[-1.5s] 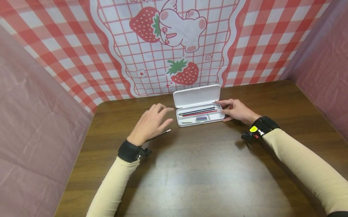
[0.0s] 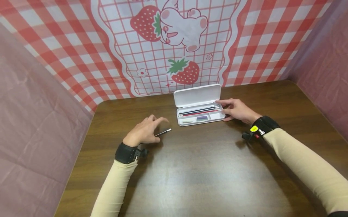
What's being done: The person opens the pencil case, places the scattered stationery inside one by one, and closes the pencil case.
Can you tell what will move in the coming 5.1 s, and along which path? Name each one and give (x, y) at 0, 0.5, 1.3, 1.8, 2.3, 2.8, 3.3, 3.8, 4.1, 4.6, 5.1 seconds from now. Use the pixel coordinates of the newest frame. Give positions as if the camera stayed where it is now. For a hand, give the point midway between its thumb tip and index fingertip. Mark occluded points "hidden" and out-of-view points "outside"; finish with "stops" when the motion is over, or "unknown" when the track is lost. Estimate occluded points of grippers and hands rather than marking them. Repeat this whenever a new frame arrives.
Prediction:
black pencil with white end: (150, 138) (150, 138) (148, 137) (149, 137) (150, 137) (150, 136) (151, 128) (150, 123) (148, 118) (146, 114) (152, 114)
left hand: (167, 131) (166, 133) (165, 131) (165, 133) (165, 133) (165, 131) (165, 124) (164, 119) (163, 114) (160, 109) (166, 110)

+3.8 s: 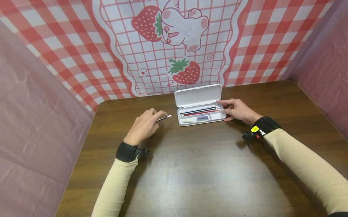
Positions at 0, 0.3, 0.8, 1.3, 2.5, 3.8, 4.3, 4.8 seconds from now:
black pencil with white end: (151, 123) (149, 118) (147, 114) (153, 114) (171, 110) (194, 109) (197, 110) (198, 111)
left hand: (165, 119) (163, 114) (161, 109) (167, 110) (188, 107) (209, 107) (213, 109) (213, 109)

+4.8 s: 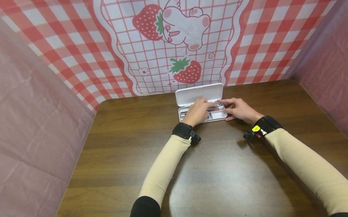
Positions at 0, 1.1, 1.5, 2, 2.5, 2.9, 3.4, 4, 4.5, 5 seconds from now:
left hand: (214, 109) (218, 107) (216, 105) (207, 107) (197, 110) (186, 111) (182, 110) (185, 116) stops

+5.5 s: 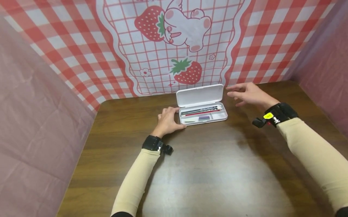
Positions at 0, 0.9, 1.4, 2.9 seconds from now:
right hand: (229, 93) (205, 85) (207, 90) (211, 115)

